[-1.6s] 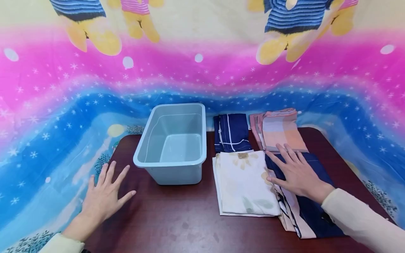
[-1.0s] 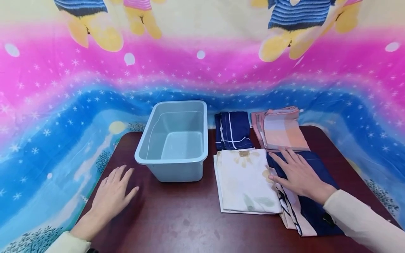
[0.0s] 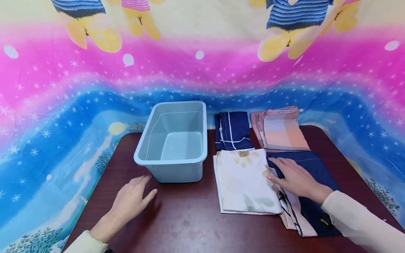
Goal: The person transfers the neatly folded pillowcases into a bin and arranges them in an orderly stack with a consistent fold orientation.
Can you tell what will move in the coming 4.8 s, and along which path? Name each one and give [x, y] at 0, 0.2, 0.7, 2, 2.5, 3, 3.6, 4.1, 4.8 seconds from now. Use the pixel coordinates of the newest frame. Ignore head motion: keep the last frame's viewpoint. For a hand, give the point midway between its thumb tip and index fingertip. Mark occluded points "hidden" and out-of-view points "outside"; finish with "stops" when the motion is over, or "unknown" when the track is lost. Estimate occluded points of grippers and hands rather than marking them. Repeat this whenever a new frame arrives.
left hand: [154, 184] [159, 185] [171, 185] [197, 185] [206, 184] [213, 183] [220, 179] [222, 178] [225, 180]
right hand: [271, 169] [270, 169] [268, 170] [271, 170] [272, 170] [271, 170] [272, 172] [268, 175] [267, 178]

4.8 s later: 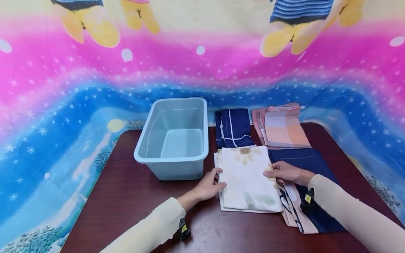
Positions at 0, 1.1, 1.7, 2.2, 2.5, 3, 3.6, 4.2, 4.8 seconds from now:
white floral pillowcase: [247, 179] [250, 178] [249, 179] [250, 179] [251, 179] [251, 178] [254, 174] [254, 169] [253, 163]
left hand: [226, 178] [232, 172] [234, 178] [234, 177] [235, 177] [233, 177] [234, 174] [232, 166] [230, 158]
right hand: [268, 176] [269, 177] [270, 177] [270, 177] [271, 175] [271, 173] [276, 168] [278, 162] [280, 156]

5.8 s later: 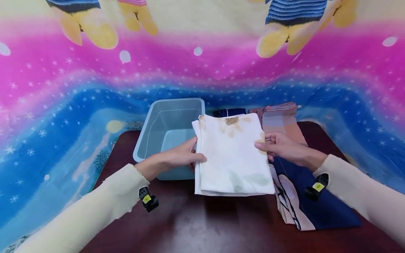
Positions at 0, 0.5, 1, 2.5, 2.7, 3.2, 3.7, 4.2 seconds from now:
white floral pillowcase: [232, 155] [224, 150] [213, 146] [194, 138] [192, 137] [183, 130] [176, 126] [175, 121]
left hand: [210, 146] [201, 142] [191, 138] [172, 130] [170, 129] [163, 124] [156, 116] [158, 113]
right hand: [258, 147] [254, 144] [242, 140] [220, 131] [218, 129] [208, 122] [201, 117] [201, 115]

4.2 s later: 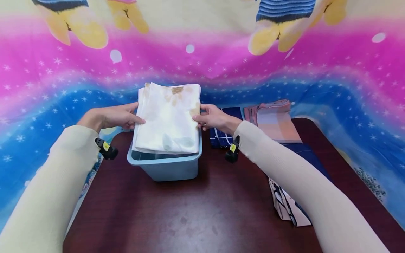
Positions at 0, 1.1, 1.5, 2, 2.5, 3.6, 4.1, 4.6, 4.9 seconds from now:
white floral pillowcase: [168, 119] [168, 123] [169, 126] [166, 129] [166, 130] [170, 143] stops
left hand: [150, 111] [152, 119] [152, 120] [150, 121] [150, 123] [152, 128] stops
right hand: [193, 113] [190, 119] [190, 119] [189, 123] stops

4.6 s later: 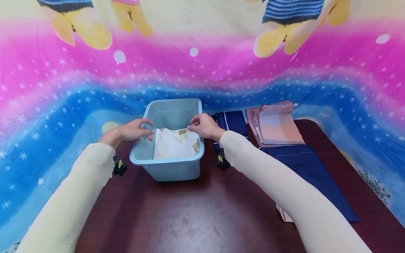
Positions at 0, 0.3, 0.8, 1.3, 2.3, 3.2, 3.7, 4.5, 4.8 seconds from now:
left hand: [156, 128] [155, 128] [153, 124] [160, 124] [185, 138] [206, 144] [214, 147] [226, 156] [230, 160]
right hand: [190, 126] [191, 125] [192, 127] [198, 128] [216, 137] [232, 132] [239, 129] [244, 133] [245, 135]

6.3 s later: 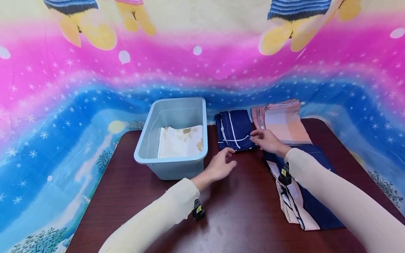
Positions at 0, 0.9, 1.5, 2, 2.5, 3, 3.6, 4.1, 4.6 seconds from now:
navy pillowcase with white stripes: [235, 131] [235, 131] [235, 131] [236, 131] [236, 131] [236, 138] [238, 141] [239, 149] [240, 156]
left hand: [238, 156] [231, 149] [227, 152] [228, 151] [230, 149] [229, 151] [227, 152] [225, 154] [227, 156]
right hand: [252, 136] [252, 137] [253, 137] [254, 138] [254, 136] [254, 140] [252, 144] [258, 152] [256, 152]

